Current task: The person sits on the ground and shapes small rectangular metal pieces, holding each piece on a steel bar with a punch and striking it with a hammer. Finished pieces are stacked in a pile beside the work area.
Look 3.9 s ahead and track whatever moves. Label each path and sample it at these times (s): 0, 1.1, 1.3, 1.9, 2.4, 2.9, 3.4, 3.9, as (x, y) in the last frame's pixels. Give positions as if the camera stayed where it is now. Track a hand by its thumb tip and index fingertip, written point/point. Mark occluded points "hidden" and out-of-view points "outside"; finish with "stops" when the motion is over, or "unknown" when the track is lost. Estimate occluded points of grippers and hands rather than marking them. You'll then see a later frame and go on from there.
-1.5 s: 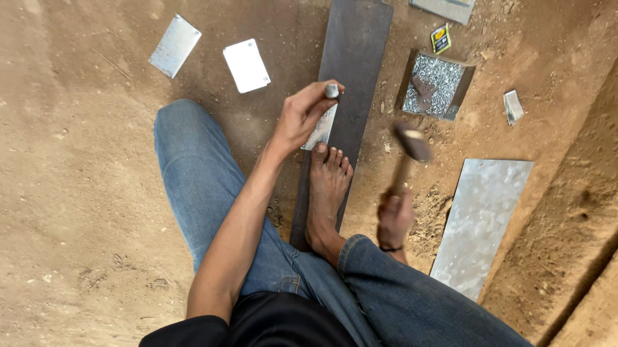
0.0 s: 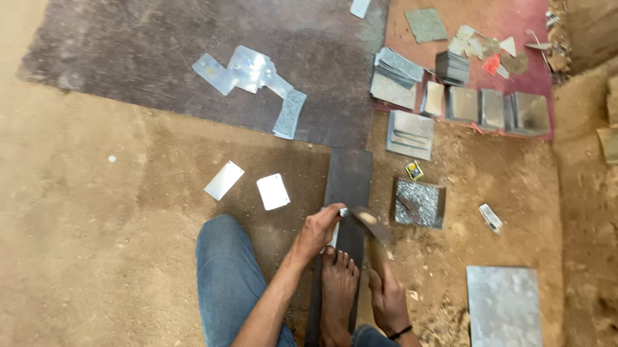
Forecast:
red-handled hammer: (375, 246) (345, 232) (341, 230) (384, 219) (390, 244) (408, 238) stops
steel punch: (343, 213) (301, 209) (300, 208) (300, 215) (302, 225) (304, 220) (292, 243) (294, 236)
small riveted metal plate: (334, 234) (317, 232) (318, 232) (331, 229) (332, 229) (341, 228) (333, 238) (331, 238)
left hand: (339, 217)/(343, 205) (321, 216)/(307, 215) (318, 215)/(306, 213) (323, 221)/(308, 220) (320, 229)/(309, 228) (317, 225)/(310, 213) (309, 248)/(298, 249) (309, 246)/(302, 243)
right hand: (378, 276)/(376, 272) (318, 238)/(327, 241) (316, 237)/(326, 243) (392, 274)/(384, 273) (385, 281)/(394, 282) (400, 211)/(403, 209) (389, 219)/(388, 216) (348, 227)/(348, 221)

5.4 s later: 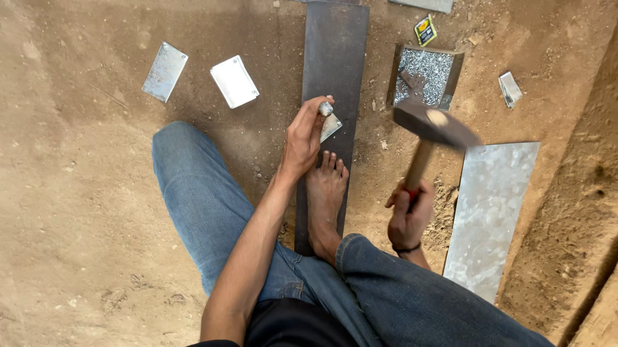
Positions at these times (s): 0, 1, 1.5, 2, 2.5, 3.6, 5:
red-handled hammer: (423, 154) (451, 182) (440, 151) (371, 152) (367, 136) (381, 189) (381, 183)
steel punch: (325, 110) (332, 106) (331, 103) (252, 105) (273, 118) (98, 94) (335, 23)
small riveted metal plate: (327, 128) (327, 128) (327, 128) (327, 128) (312, 134) (153, 69) (166, 64)
left hand: (325, 113)/(329, 98) (322, 110)/(327, 94) (321, 107)/(323, 92) (278, 105)/(267, 109) (301, 127)/(279, 129) (136, 82)/(117, 94) (338, 4)/(326, 20)
right hand: (401, 188)/(399, 184) (397, 187)/(397, 180) (316, 149)/(325, 138) (374, 189)/(378, 187) (380, 172)/(384, 175) (383, 208)/(386, 209) outside

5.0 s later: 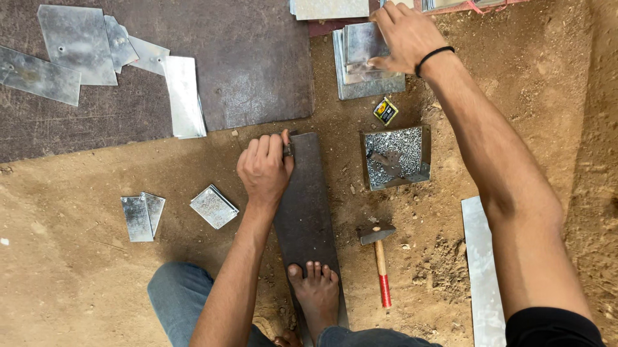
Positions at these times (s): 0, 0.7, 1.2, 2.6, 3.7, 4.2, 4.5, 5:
steel punch: (287, 150) (267, 187) hidden hidden hidden hidden hidden hidden
stack of wide metal plates: (367, 48) (295, 176) (262, 230) (242, 299) (259, 246) (251, 252) (256, 255) (261, 255)
stack of narrow metal plates: hidden (322, 179) (309, 228) (288, 260) (302, 238) (323, 232) (308, 244) (315, 244)
left hand: (285, 133)/(277, 150) (296, 182)/(276, 188) (268, 229)/(260, 207) (255, 301)/(234, 272) (270, 242)/(261, 216) (278, 254)/(261, 228) (270, 249)/(262, 227) (276, 253)/(263, 229)
right hand: (373, 63)/(381, 16) (313, 175)/(316, 152) (305, 220)/(304, 199) (304, 219)/(300, 202) (321, 226)/(324, 206) (341, 219)/(339, 202) (322, 239)/(327, 212) (319, 244)/(326, 214)

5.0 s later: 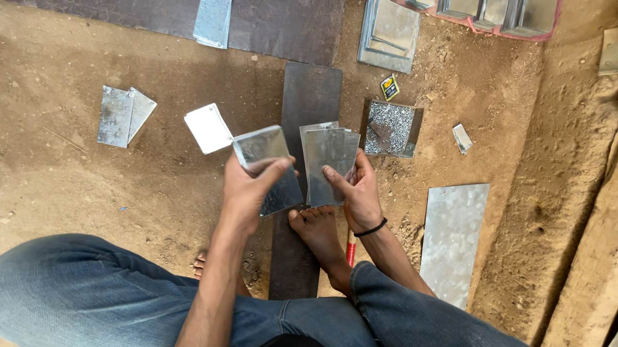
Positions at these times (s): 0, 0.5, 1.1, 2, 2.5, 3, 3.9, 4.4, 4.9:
steel punch: hidden hidden hidden hidden hidden (207, 122) (204, 65) (228, 116) (249, 161)
stack of wide metal plates: (267, 170) (265, 167) (246, 164) (259, 169) (239, 159) (246, 122) (245, 78) (321, 87) (302, 75)
stack of narrow metal plates: (330, 164) (332, 161) (330, 157) (317, 118) (317, 118) (316, 121) (285, 145) (289, 162) (301, 176)
left hand: (287, 167)/(274, 147) (283, 167)/(268, 144) (267, 161)/(252, 141) (286, 167)/(268, 148) (240, 158)/(221, 144) (250, 123)/(219, 120) (251, 82)/(223, 68) (297, 80)/(313, 45) (281, 164)/(256, 156)
right hand: (328, 171)/(337, 148) (346, 162)/(343, 151) (346, 166)/(340, 152) (311, 179)/(310, 167) (338, 145)/(351, 128) (322, 120)/(336, 100) (285, 172)/(278, 135) (299, 188)/(287, 144) (302, 152)/(305, 130)

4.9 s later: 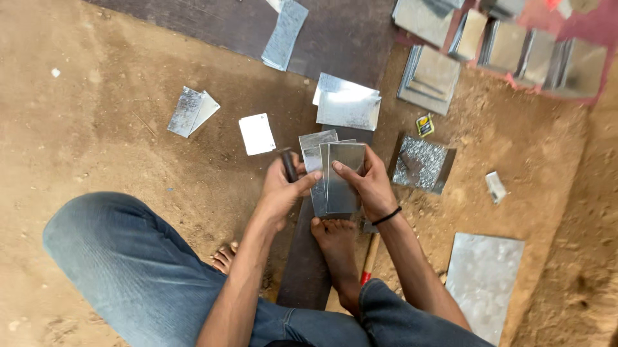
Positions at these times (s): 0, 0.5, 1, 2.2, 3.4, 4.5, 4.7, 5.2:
steel punch: (289, 166) hidden hidden (314, 158) (316, 160) (274, 151) (269, 163) (274, 183)
stack of narrow metal plates: (334, 175) (341, 179) (350, 179) (347, 158) (345, 155) (320, 155) (308, 168) (314, 172)
left hand: (316, 173)/(296, 163) (342, 164)/(329, 143) (346, 160)/(332, 138) (327, 155)/(319, 136) (317, 155)/(323, 141) (306, 152)/(282, 149) (298, 159)/(276, 158) (303, 176)/(281, 178)
right hand: (337, 165)/(342, 147) (366, 168)/(367, 160) (394, 163)/(395, 152) (368, 165)/(378, 150) (371, 160)/(363, 145) (356, 154)/(365, 132) (400, 145)/(413, 138) (400, 170)/(405, 170)

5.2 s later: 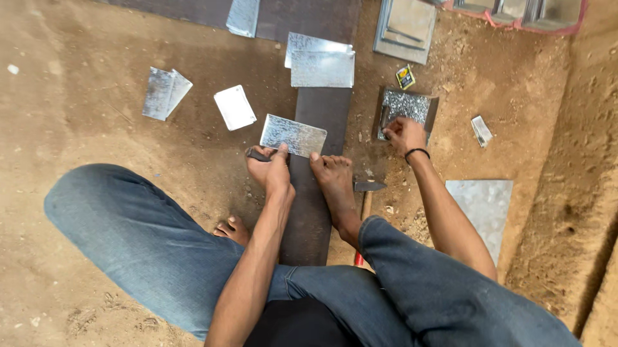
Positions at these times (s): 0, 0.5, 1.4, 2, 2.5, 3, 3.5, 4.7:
red-handled hammer: (367, 205) (367, 205) (367, 205) (392, 194) (385, 151) (409, 171) (365, 162) (379, 176)
steel punch: (258, 155) (245, 153) (225, 159) (318, 122) (316, 117) (316, 114) (325, 124) (248, 140)
left hand: (286, 145)/(265, 150) (272, 146)/(251, 148) (252, 136)/(235, 143) (318, 128)/(319, 114) (316, 124)/(316, 109) (317, 124)/(316, 108) (320, 131)/(323, 115) (264, 125)/(253, 132)
right hand: (384, 127)/(389, 126) (347, 138)/(346, 134) (322, 155)/(326, 146) (321, 166)/(318, 151) (318, 165)/(318, 153) (347, 169)/(349, 164) (369, 187)/(378, 186) (320, 164)/(320, 157)

